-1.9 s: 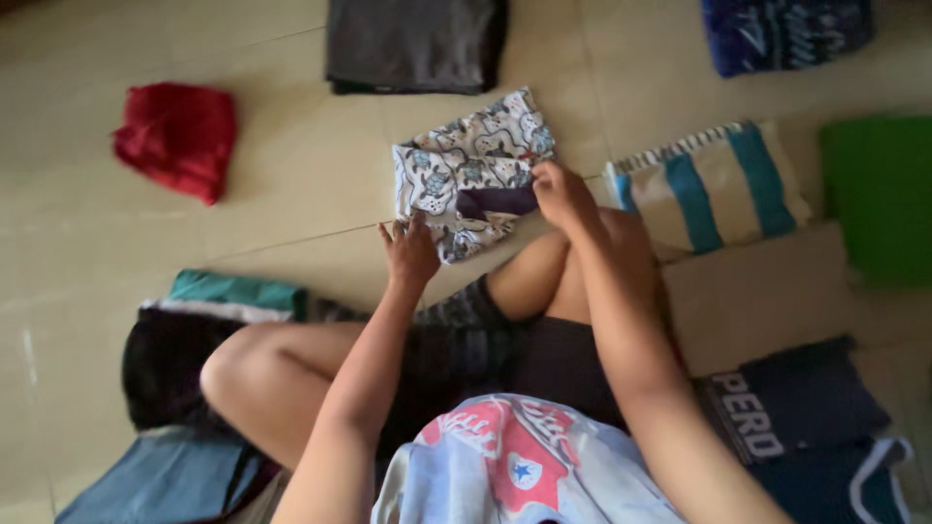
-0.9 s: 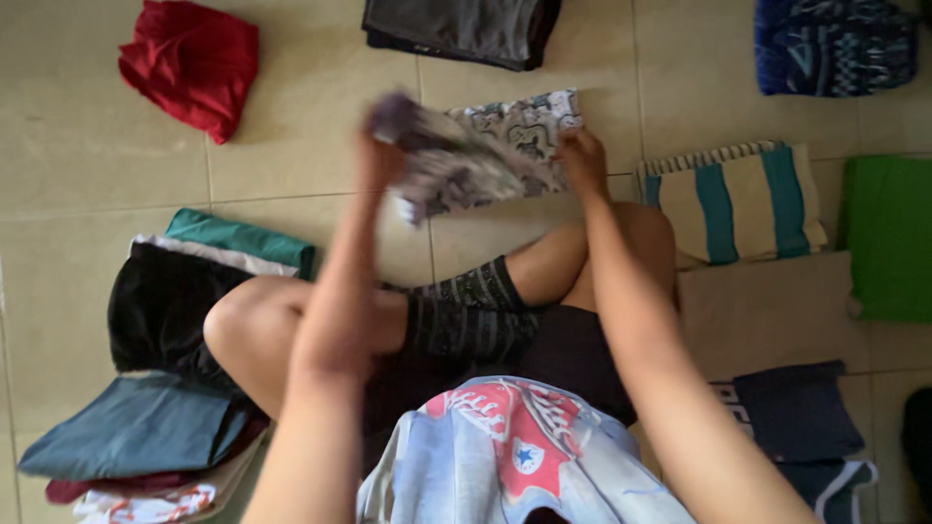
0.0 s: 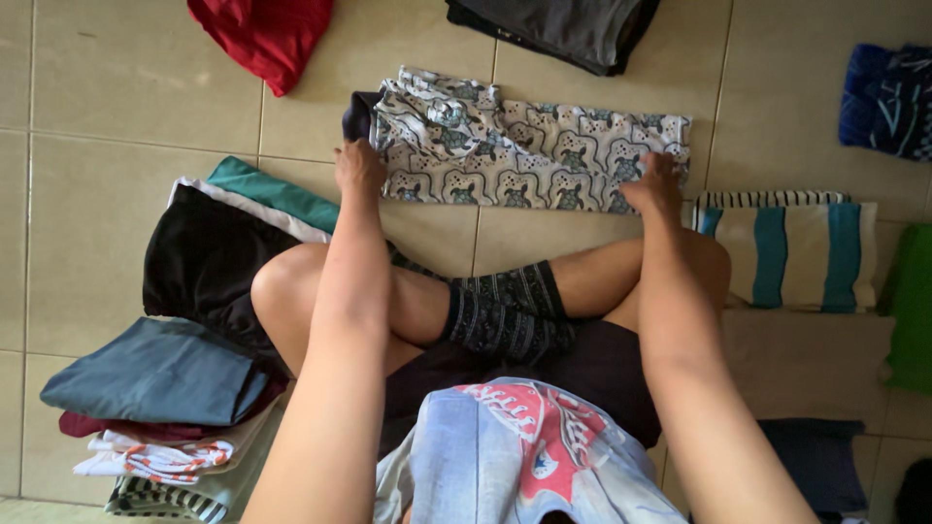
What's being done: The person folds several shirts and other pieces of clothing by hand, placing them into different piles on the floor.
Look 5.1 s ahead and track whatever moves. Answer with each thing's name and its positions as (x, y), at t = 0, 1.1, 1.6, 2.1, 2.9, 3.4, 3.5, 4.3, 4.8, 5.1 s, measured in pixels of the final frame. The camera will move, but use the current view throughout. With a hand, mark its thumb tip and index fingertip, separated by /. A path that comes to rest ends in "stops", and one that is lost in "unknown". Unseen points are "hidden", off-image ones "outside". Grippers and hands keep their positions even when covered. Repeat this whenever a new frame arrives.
left hand: (376, 157)/(368, 150) (381, 94)/(411, 133) (400, 154)/(377, 142) (408, 119)/(394, 126) (422, 155)/(423, 141) (415, 131)/(412, 128) (410, 133)/(400, 134) (498, 209)/(501, 154) (505, 177)/(506, 157) (509, 173)/(508, 161)
right hand: (626, 187)/(645, 157) (475, 176)/(469, 169) (487, 164)/(480, 152) (493, 176)/(486, 166) (499, 124)/(503, 129) (497, 123)/(505, 134) (493, 125)/(504, 132) (653, 163)/(689, 148) (686, 173)/(714, 161) (659, 175)/(675, 169)

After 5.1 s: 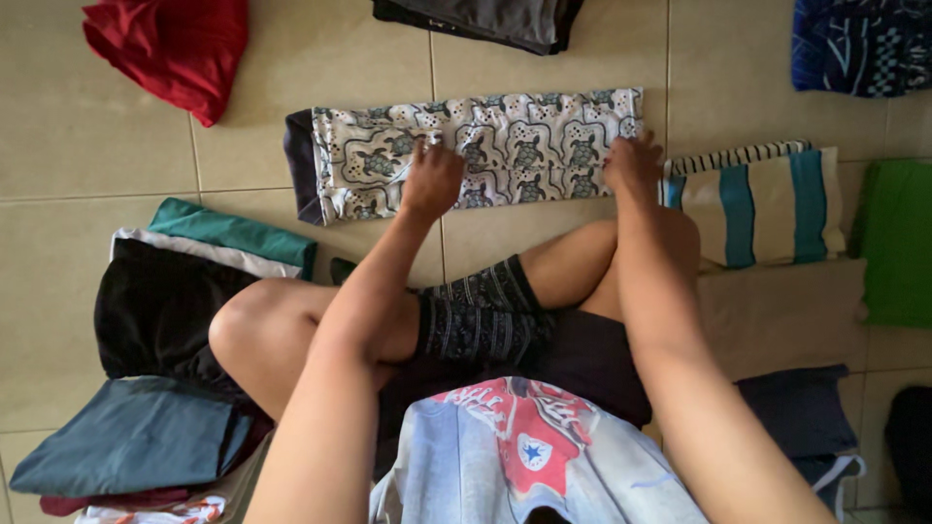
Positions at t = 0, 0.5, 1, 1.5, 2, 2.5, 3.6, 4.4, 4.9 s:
white turtle-print shirt with dark collar: (469, 151) (475, 147) (475, 148) (330, 187) (343, 157) (370, 177) (504, 166) outside outside
left hand: (459, 172)/(457, 159) (458, 179)/(456, 169) (464, 183)/(476, 156) (441, 119)/(459, 117) (365, 143)/(345, 111) (376, 169)/(365, 170) (421, 181)/(405, 187) (761, 192)/(754, 179) (708, 183)/(704, 175)
right hand: (613, 152)/(629, 144) (631, 149)/(642, 151) (631, 145)/(644, 142) (545, 115)/(544, 71) (471, 172)/(479, 135) (411, 231)/(403, 175) (521, 156)/(537, 140) (879, 266)/(925, 258) (809, 262)/(816, 262)

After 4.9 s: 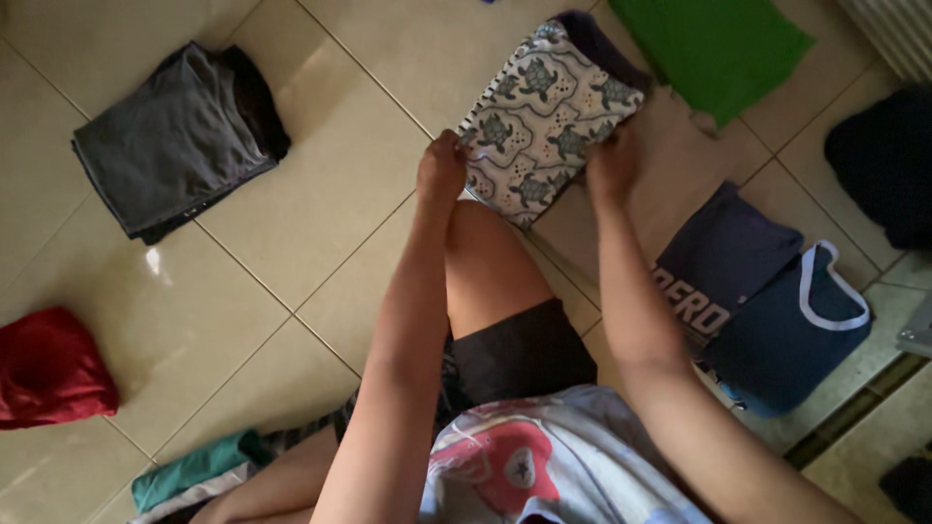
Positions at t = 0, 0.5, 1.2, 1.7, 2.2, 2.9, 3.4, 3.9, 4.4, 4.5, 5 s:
white turtle-print shirt with dark collar: (549, 119) (542, 122) (558, 161) stops
left hand: (462, 146)/(456, 142) (473, 170)/(447, 145) (412, 226)/(409, 227) (379, 335)/(374, 317) (454, 394)/(423, 371) (399, 412)/(396, 392) (451, 348)/(447, 335) (546, 331)/(545, 322) (525, 322)/(516, 318) (521, 322)/(509, 320) (610, 266)/(605, 260)
right hand: (594, 131)/(606, 122) (535, 212)/(555, 179) (582, 353)/(571, 327) (584, 302)/(588, 293) (498, 375)/(496, 351) (622, 435)/(627, 417) (663, 471)/(655, 458) (681, 450)/(668, 438) (680, 413)/(665, 401) (691, 395)/(675, 383) (723, 396)/(700, 381)

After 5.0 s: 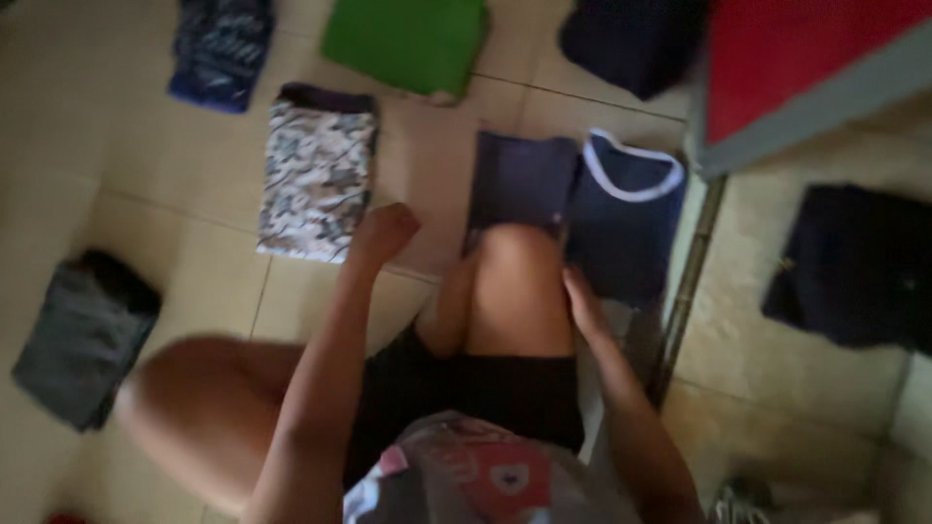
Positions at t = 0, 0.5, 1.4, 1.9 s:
white turtle-print shirt with dark collar: (317, 175) (317, 175) (326, 206) (306, 222)
left hand: (415, 225)/(413, 223) (333, 278)/(326, 277) (327, 271)/(304, 262) (298, 286)/(285, 288)
right hand: (567, 274)/(552, 272) (469, 325)/(486, 284) (466, 324)/(478, 305) (396, 317)/(405, 292)

